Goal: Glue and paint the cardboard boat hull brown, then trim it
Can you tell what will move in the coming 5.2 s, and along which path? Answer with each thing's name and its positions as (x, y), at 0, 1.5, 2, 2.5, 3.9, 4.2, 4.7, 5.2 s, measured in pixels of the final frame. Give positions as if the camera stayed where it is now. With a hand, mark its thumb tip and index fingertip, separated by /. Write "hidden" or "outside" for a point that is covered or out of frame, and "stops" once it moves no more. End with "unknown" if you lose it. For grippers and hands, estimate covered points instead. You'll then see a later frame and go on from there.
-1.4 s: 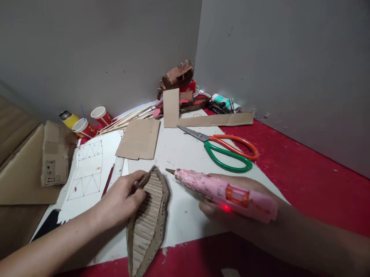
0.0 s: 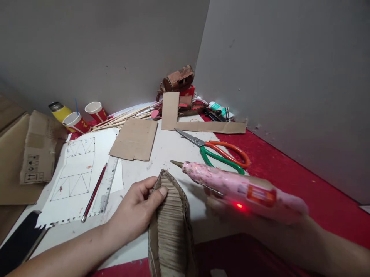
cardboard boat hull: (171, 231) (170, 235) (168, 235) (170, 239) (182, 253) (182, 254) (176, 243) (175, 231)
pink hot glue gun: (240, 190) hidden (225, 167) (197, 173) (201, 165) stops
left hand: (173, 189)/(177, 194) (170, 194)/(177, 194) (171, 192)/(168, 201) (175, 193)/(172, 203) (188, 208)/(179, 220) (187, 206)/(179, 218) (179, 197)/(179, 195) (173, 190)/(176, 193)

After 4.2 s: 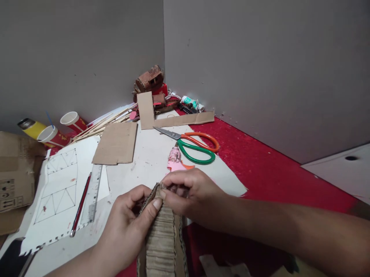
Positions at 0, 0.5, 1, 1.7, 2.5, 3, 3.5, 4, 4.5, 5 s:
cardboard boat hull: (161, 242) (157, 234) (156, 224) (154, 221) (158, 224) (155, 217) (158, 220) (158, 214) (161, 221) (161, 221)
left hand: (164, 199)/(160, 211) (156, 192)/(158, 190) (151, 187)/(155, 189) (146, 185)/(151, 185) (146, 190)/(154, 188) (142, 186)/(149, 182) (144, 191)/(151, 184) (150, 190)/(150, 172) (150, 193)/(155, 182) (154, 190)/(157, 175)
right hand: (163, 193)/(165, 203) (164, 189)/(168, 200) (163, 187)/(168, 193) (164, 184)/(176, 192) (164, 185)/(179, 192) (165, 187)/(180, 191) (164, 188)/(178, 194) (166, 180)/(180, 186) (162, 186)/(169, 192) (163, 180)/(176, 188)

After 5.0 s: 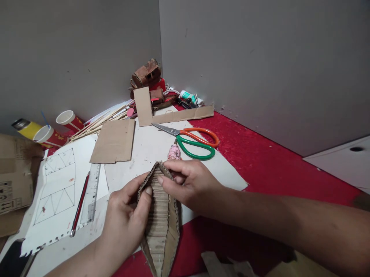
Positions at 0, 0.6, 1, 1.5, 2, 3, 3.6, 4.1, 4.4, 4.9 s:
cardboard boat hull: (160, 219) (163, 224) (161, 223) (163, 225) (164, 226) (164, 229) (166, 230) (155, 219) (157, 228) (165, 237)
left hand: (152, 189)/(155, 173) (157, 193)/(163, 176) (155, 191)/(160, 176) (154, 193)/(159, 175) (154, 194)/(159, 176) (154, 197)/(160, 177) (156, 198)/(162, 178) (149, 184)/(151, 169) (146, 186)/(147, 171) (149, 194)/(156, 181)
right hand: (161, 178)/(175, 186) (163, 176)/(181, 186) (161, 183)/(173, 189) (162, 180)/(179, 188) (163, 183)/(178, 190) (163, 180)/(178, 193) (165, 176)/(181, 190) (158, 182)/(147, 166) (157, 183)/(148, 178) (162, 183)/(149, 189)

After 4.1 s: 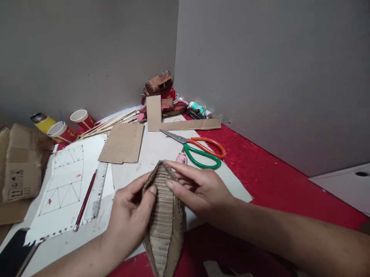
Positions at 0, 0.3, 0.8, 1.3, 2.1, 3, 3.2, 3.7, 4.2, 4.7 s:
cardboard boat hull: (163, 219) (165, 228) (174, 237) (174, 238) (141, 219) (148, 242) (149, 243) (148, 243) (148, 239) (154, 244)
pink hot glue gun: (182, 159) (182, 159) (182, 159) (182, 159) (185, 177) (192, 180) (191, 182) (191, 183) (183, 183) (171, 172)
left hand: (158, 185)/(161, 171) (155, 187)/(157, 173) (158, 195)/(168, 182) (159, 192)/(164, 182) (141, 168)/(138, 167) (154, 194)/(149, 195) (154, 194)/(150, 195) (154, 196)/(150, 195) (153, 191)/(149, 190) (162, 194)/(162, 195)
right hand: (168, 184)/(156, 168) (166, 185)/(157, 180) (172, 186)/(158, 190) (171, 185)/(160, 187) (194, 187)/(199, 181) (188, 195)/(164, 190) (184, 195)/(160, 189) (185, 194)/(162, 186) (184, 190)/(186, 181) (166, 195)/(162, 198)

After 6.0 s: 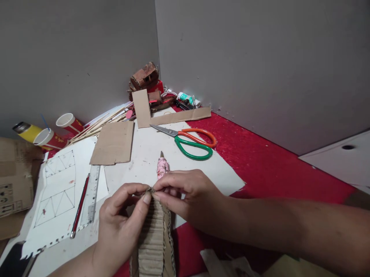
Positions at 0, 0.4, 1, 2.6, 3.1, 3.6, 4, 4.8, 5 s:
cardboard boat hull: (153, 243) (154, 246) (155, 246) (136, 207) (141, 223) (144, 227) stops
pink hot glue gun: (163, 168) (163, 168) (163, 168) (172, 185) (182, 183) stops
left hand: (146, 196)/(148, 191) (148, 198)/(152, 195) (149, 199)/(151, 195) (119, 188)/(127, 175) (126, 211)/(131, 213) (132, 215)/(135, 223) (134, 217)/(137, 225) (139, 218)/(138, 217) (138, 220)/(139, 218)
right hand: (158, 193)/(154, 198) (159, 195)/(159, 206) (159, 194)/(156, 197) (183, 190)/(187, 189) (176, 229)/(170, 231) (159, 226)/(164, 224) (159, 221)/(164, 230) (158, 237)/(160, 238) (158, 220)/(160, 228)

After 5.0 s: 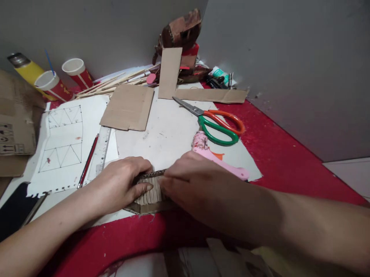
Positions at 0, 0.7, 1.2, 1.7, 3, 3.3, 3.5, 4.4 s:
cardboard boat hull: (153, 193) (153, 194) (147, 199) (148, 206) (111, 88) (113, 117) (147, 142) (157, 144)
left hand: (147, 184)/(148, 182) (142, 180)/(145, 187) (141, 182)/(139, 190) (144, 188)/(144, 198) unknown
right hand: (170, 187)/(171, 194) (166, 178)/(167, 190) (154, 181)/(157, 185) (159, 187)/(163, 192) (125, 153)/(122, 80) unknown

